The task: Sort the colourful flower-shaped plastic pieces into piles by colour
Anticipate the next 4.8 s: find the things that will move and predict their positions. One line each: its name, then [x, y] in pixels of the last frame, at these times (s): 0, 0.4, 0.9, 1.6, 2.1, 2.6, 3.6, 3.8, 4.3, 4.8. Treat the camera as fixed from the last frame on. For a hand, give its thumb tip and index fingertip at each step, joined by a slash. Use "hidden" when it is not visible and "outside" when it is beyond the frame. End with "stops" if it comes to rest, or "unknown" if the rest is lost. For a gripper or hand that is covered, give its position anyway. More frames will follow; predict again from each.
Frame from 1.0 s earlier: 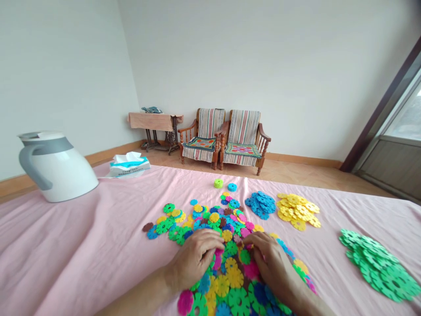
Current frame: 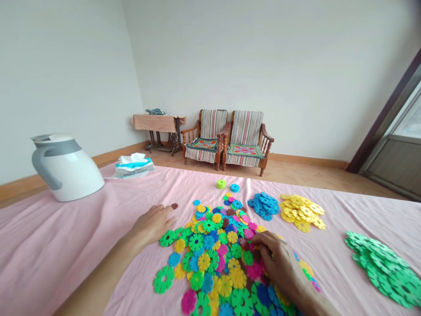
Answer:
heap of mixed-colour flower pieces: [225, 262] [226, 261] [226, 261] [238, 261] [238, 261] [238, 261] [231, 263] [231, 264] [240, 263] [243, 262]
yellow flower piece: hidden hidden hidden [233, 250] [302, 216] hidden hidden hidden hidden hidden
left hand: [176, 216]/[174, 214] [192, 224]/[197, 225] [199, 232]/[207, 226] [233, 251]/[231, 250] [200, 217]/[201, 221] [199, 219]/[202, 222] [193, 220]/[199, 222] [193, 220]/[198, 221] [191, 216]/[196, 217] [177, 204]/[180, 203]
right hand: [263, 247]/[251, 247] [264, 249]/[252, 249] [263, 250]/[252, 251] [243, 254]/[244, 261] [302, 211]/[303, 218] unknown

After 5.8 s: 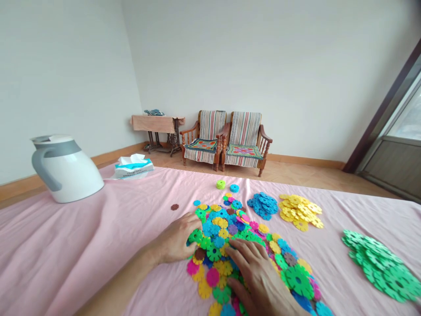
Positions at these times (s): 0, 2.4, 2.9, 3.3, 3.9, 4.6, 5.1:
left hand: [191, 242]/[201, 237] [210, 232]/[216, 231] [213, 247]/[219, 244] [199, 237]/[211, 233] [221, 260]/[229, 252] [211, 240]/[219, 237] [217, 247]/[226, 242]

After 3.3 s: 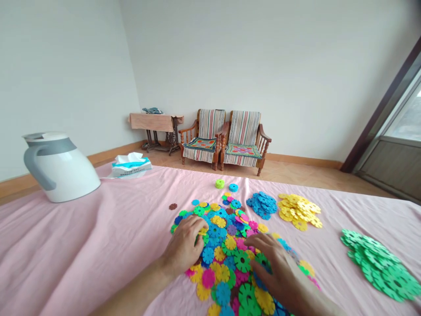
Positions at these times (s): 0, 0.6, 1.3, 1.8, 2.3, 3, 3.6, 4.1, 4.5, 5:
yellow flower piece: hidden hidden hidden hidden hidden [230, 250] [229, 250] [243, 237] [322, 207] hidden
left hand: [198, 237]/[210, 233] [220, 260]/[228, 252] [210, 240]/[218, 238] [216, 248]/[226, 242] [218, 246]/[224, 246] [220, 253]/[222, 255] [221, 255]/[219, 251] [221, 253]/[222, 246] stops
right hand: [255, 262]/[246, 248] [256, 258]/[247, 253] [257, 255]/[251, 254] [228, 275]/[219, 248] [240, 260]/[233, 263] [238, 261]/[238, 263] [234, 256]/[232, 247] [249, 237]/[254, 239] [318, 205]/[321, 214] [304, 211]/[301, 209]

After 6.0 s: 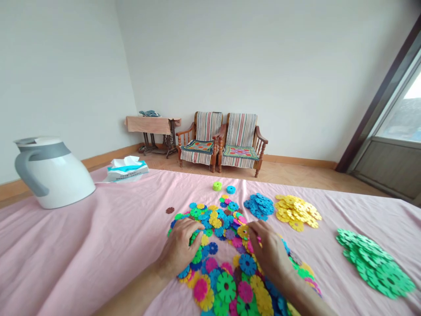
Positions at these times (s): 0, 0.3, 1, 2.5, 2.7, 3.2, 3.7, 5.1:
heap of mixed-colour flower pieces: [239, 263] [239, 263] [239, 263] [232, 261] [231, 261] [231, 262] [232, 259] [232, 258]
yellow flower piece: [244, 232] [306, 213] hidden hidden hidden hidden hidden hidden
left hand: [201, 232]/[206, 231] [201, 231]/[205, 231] [201, 231]/[206, 232] [209, 247]/[217, 244] [211, 251]/[211, 255] [206, 243]/[208, 249] [216, 253]/[215, 237] [223, 279]/[229, 245]
right hand: [252, 231]/[248, 239] [309, 212]/[307, 216] [285, 210]/[281, 210] [243, 244]/[228, 244] [255, 256]/[243, 263] [237, 265]/[232, 266] [256, 262]/[254, 267] [260, 261]/[258, 264]

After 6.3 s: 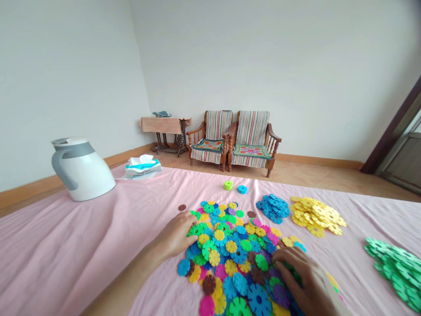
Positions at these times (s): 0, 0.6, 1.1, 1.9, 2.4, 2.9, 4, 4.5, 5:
heap of mixed-colour flower pieces: [243, 262] [247, 262] [253, 265] stops
green flower piece: hidden hidden [212, 244] [275, 247] hidden hidden hidden hidden hidden
yellow flower piece: hidden hidden hidden [280, 248] [308, 237] [332, 228] hidden hidden hidden
green flower piece: hidden hidden hidden hidden hidden hidden [241, 278] [351, 237] hidden
left hand: [193, 236]/[197, 229] [207, 257]/[217, 246] [214, 245]/[220, 249] [235, 254]/[239, 248] [214, 225]/[216, 224] [217, 233]/[222, 233] [243, 278]/[243, 273] [215, 223]/[213, 228] [246, 298]/[250, 265]
right hand: [276, 264]/[275, 267] [275, 265]/[272, 268] [275, 265]/[272, 270] [286, 250]/[285, 254] unknown

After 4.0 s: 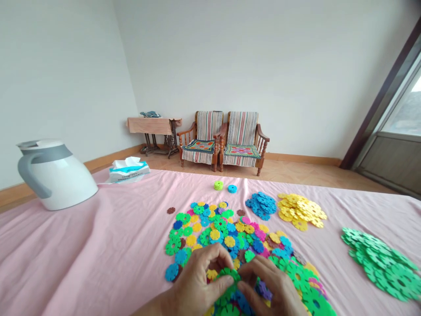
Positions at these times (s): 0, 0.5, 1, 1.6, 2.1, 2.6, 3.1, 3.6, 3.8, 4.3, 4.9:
green flower piece: [229, 278] [329, 228] hidden hidden hidden hidden hidden hidden hidden hidden hidden
green flower piece: hidden hidden hidden [272, 266] [281, 257] [376, 251] hidden hidden hidden hidden hidden
blue flower piece: hidden hidden hidden outside outside outside outside outside outside outside [265, 209]
left hand: [231, 278]/[230, 273] [203, 225]/[202, 230] [233, 298]/[237, 264] [239, 285]/[247, 279] [208, 234]/[212, 233] [197, 220]/[199, 221] stops
right hand: [240, 281]/[241, 286] [322, 233]/[328, 238] [322, 277]/[304, 249] [277, 272]/[264, 246] [288, 250]/[289, 257] [382, 247]/[383, 249] [279, 268]/[276, 267] [285, 310]/[279, 312] [283, 286]/[282, 291] outside [267, 207]/[270, 212]

